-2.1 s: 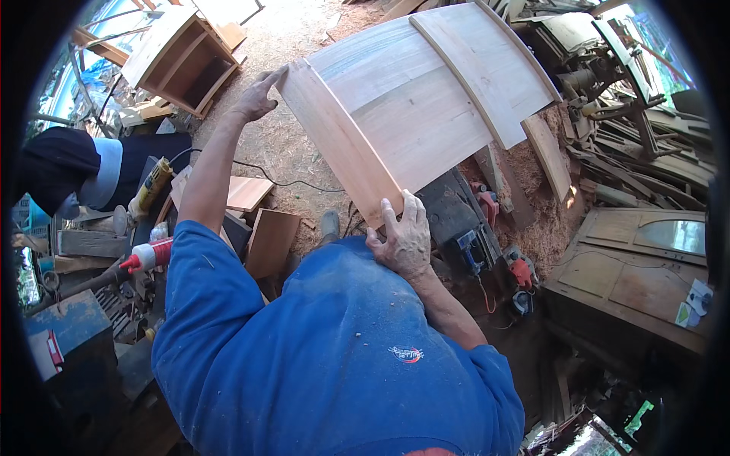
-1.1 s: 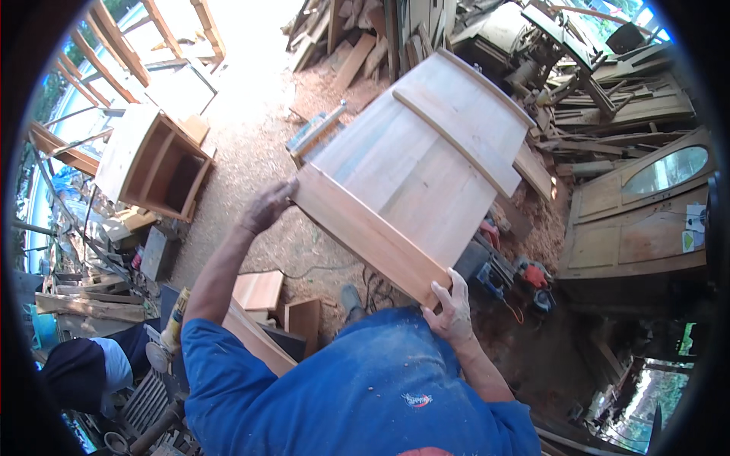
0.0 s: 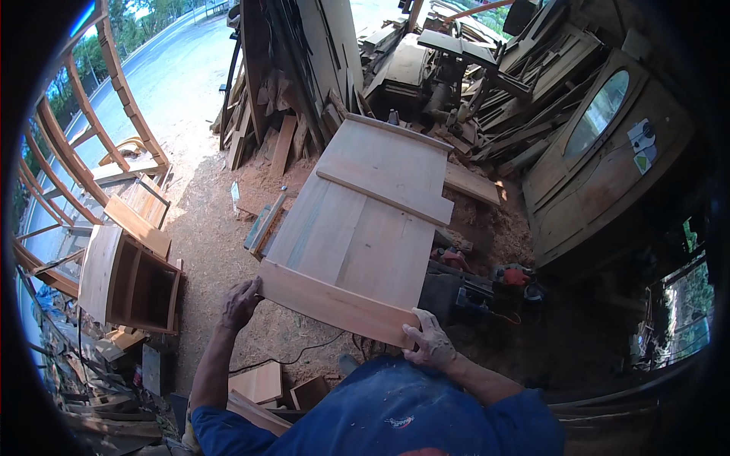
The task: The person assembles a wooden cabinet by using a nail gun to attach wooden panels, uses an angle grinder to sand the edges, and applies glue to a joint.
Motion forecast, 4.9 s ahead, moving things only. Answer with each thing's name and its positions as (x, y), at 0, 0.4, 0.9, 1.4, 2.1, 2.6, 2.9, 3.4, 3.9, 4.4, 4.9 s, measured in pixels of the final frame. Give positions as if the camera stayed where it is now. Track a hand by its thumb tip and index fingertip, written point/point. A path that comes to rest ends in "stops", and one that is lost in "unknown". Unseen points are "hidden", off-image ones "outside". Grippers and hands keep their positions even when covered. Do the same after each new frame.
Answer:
light wooden trim board: (335, 306) (336, 305) (336, 306) (334, 306) (334, 306) (333, 307) (335, 306) (333, 308) (334, 307) (316, 313) (315, 331)
left hand: (260, 300)/(258, 278) (261, 300)/(258, 279) (260, 300)/(256, 279) (258, 302)/(255, 280) (320, 323)/(325, 317) (341, 317)/(327, 309) (352, 318)/(335, 308) (357, 324)/(339, 313) (356, 325)/(339, 315) (339, 327)/(327, 318) (330, 343)/(325, 337)
right hand: (408, 351)/(406, 328) (408, 351)/(407, 328) (407, 350)/(406, 326) (406, 353)/(404, 327) (403, 352)/(403, 327) (401, 353)/(401, 327) (400, 354)/(402, 326) (401, 353)/(401, 327) (402, 352)/(405, 322) (433, 337)/(426, 310) (477, 308)/(475, 295)

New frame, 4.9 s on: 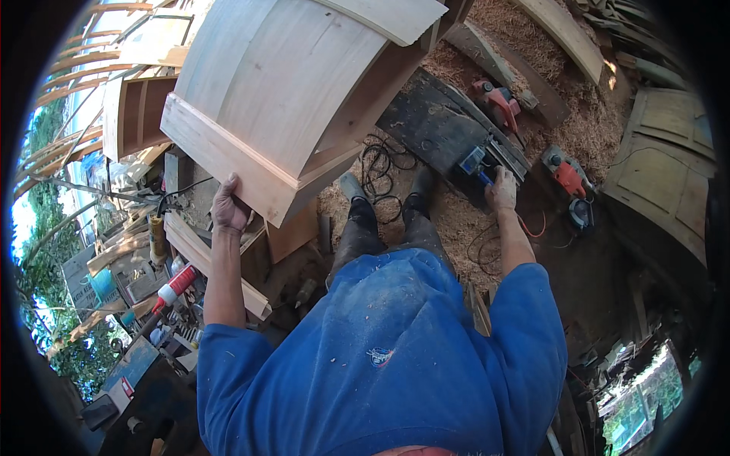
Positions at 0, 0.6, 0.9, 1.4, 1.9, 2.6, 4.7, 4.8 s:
light wooden trim board: (225, 160) (226, 162) (230, 158) (229, 143) (230, 148) (238, 145) stops
blue and grey pneumatic nail gun: (485, 166) (488, 166) (489, 165) (370, 225) (319, 213) (316, 213) (319, 245) (321, 249)
left hand: (232, 177)/(242, 165) (228, 182)/(238, 168) (238, 173)/(244, 158) (257, 156)/(259, 139) (257, 158)/(260, 142) stops
right hand: (490, 185)/(497, 168) (483, 183)/(490, 171) (482, 180)/(494, 170) (364, 251)/(376, 232) (323, 237)/(335, 231) (325, 242)/(326, 217) (324, 274)/(328, 245) (328, 277)/(329, 251)

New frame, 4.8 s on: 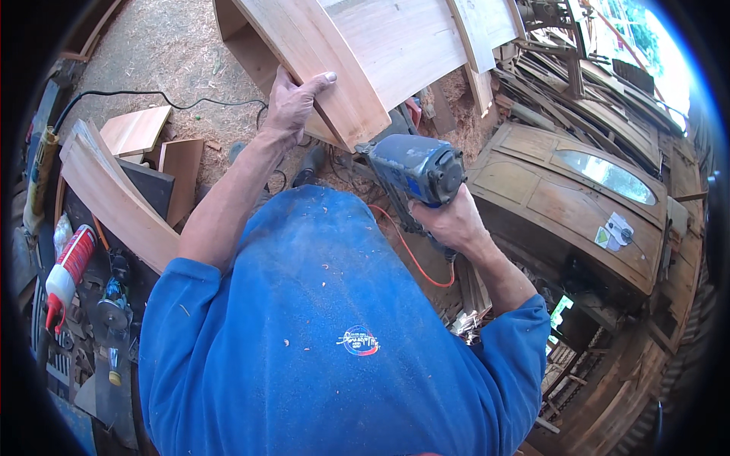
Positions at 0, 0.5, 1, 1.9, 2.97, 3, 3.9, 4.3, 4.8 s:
light wooden trim board: (317, 52) (315, 54) (313, 50) (311, 47) (294, 34) stops
blue and grey pneumatic nail gun: (415, 180) (415, 180) (426, 151) (408, 160) (436, 137) (436, 136) (430, 124) (419, 99) (405, 109)
left hand: (332, 75)/(308, 62) (333, 78)/(307, 61) (333, 78)/(308, 61) (335, 78)/(310, 63) outside outside outside outside outside
right hand: (414, 206)/(411, 184) (414, 203)/(412, 190) (424, 174)/(423, 160) (409, 188)/(406, 173) (430, 156)/(433, 149) (431, 157)/(434, 150) (424, 151)/(425, 132) (416, 125)/(416, 123) (410, 133)/(411, 128)

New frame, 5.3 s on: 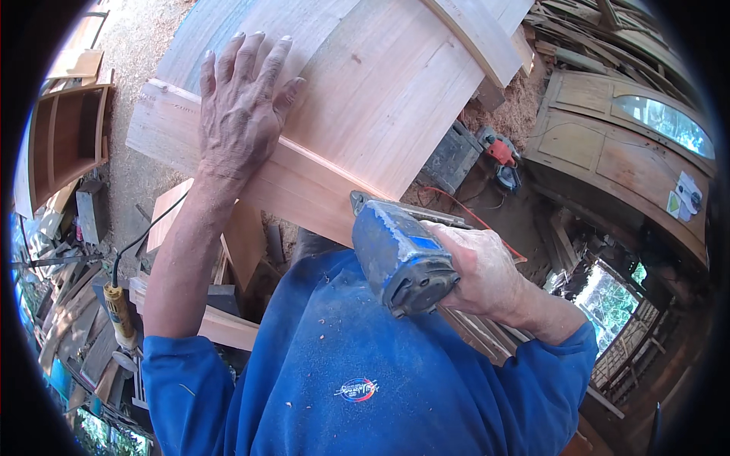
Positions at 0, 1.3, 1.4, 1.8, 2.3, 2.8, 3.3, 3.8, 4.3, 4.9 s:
blue and grey pneumatic nail gun: (404, 253) (379, 234) (383, 243) (384, 256) (381, 170) (375, 174) (374, 155) (314, 177) (312, 184) (372, 158)
left hand: (298, 79)/(286, 36) (300, 72)/(288, 37) (299, 72)/(286, 37) (297, 72)/(285, 39) (293, 63)/(288, 30) (280, 63)/(267, 28) (185, 105)/(150, 93) (331, 179)/(321, 162) (332, 182)/(321, 167) (274, 169)/(276, 149)
right hand: (424, 282)/(416, 235) (391, 262)/(383, 237) (394, 274)/(385, 248) (392, 292)/(383, 253) (398, 223)/(382, 190) (384, 213)/(381, 194) (392, 191)/(385, 168) (346, 213)/(336, 188) (336, 219)/(331, 194) (388, 199)/(380, 176)

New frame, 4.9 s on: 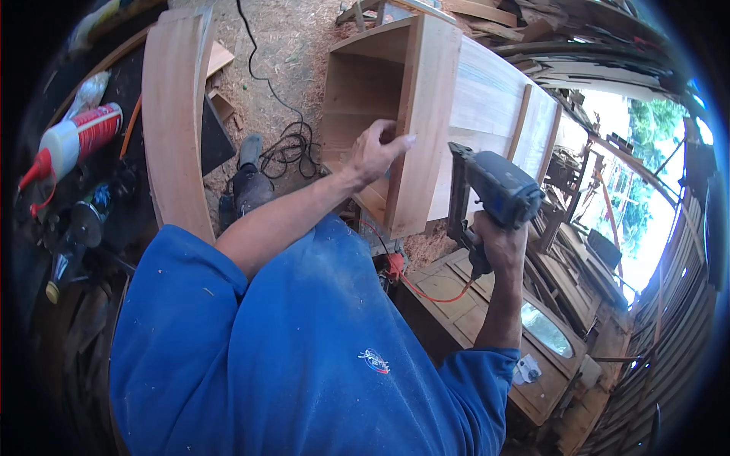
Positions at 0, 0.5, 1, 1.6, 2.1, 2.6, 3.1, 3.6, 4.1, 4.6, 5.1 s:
blue and grey pneumatic nail gun: (493, 196) (491, 185) (492, 167) (489, 158) (486, 158) (475, 133) (468, 130) (477, 136) (468, 134) (501, 108) (493, 108)
left hand: (417, 140)/(395, 127) (434, 89)/(410, 84) (425, 87)/(402, 82) (418, 90)/(399, 79) (426, 89)/(408, 86) (432, 47)/(416, 50) (424, 46)/(408, 47) (423, 129)/(399, 132) (422, 127)/(399, 132) (423, 64)/(402, 66) (420, 57)/(401, 59)
right hand: (480, 214)/(481, 204) (487, 196)/(486, 201) (485, 174)/(483, 170) (480, 169)/(479, 164) (480, 175)/(479, 172) (469, 149)/(469, 148) (468, 152)/(467, 151) (471, 153)/(471, 151) (468, 153)/(464, 145) (498, 122)/(497, 128) (488, 122)/(488, 129)

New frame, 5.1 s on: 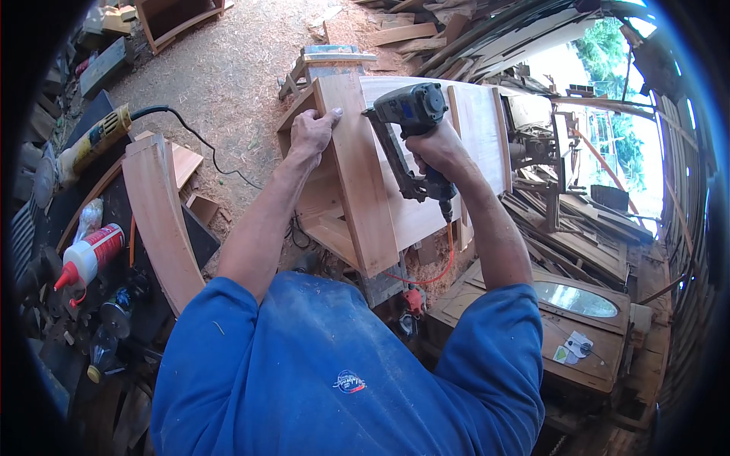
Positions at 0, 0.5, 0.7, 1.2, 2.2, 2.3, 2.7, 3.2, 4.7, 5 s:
blue and grey pneumatic nail gun: (411, 128) (408, 124) (410, 100) (403, 84) (378, 81) (376, 79) (390, 100) (386, 114) (378, 275) (386, 277)
left hand: (340, 111)/(329, 119) (333, 107)/(313, 81) (334, 108)/(310, 91) (339, 120)/(331, 127) (348, 135)/(339, 142) (348, 134)/(339, 141) (354, 148)/(342, 147) (365, 173)/(355, 168) (333, 203)/(324, 192) (344, 212)/(336, 200)
right hand: (411, 142)/(415, 148) (408, 139)/(411, 145) (411, 118)/(416, 124) (400, 97)/(405, 99) (379, 95)/(384, 98) (377, 92)/(385, 95) (388, 115)/(394, 119) (385, 129)/(391, 135) (371, 283)/(384, 269) (382, 278)/(396, 266)

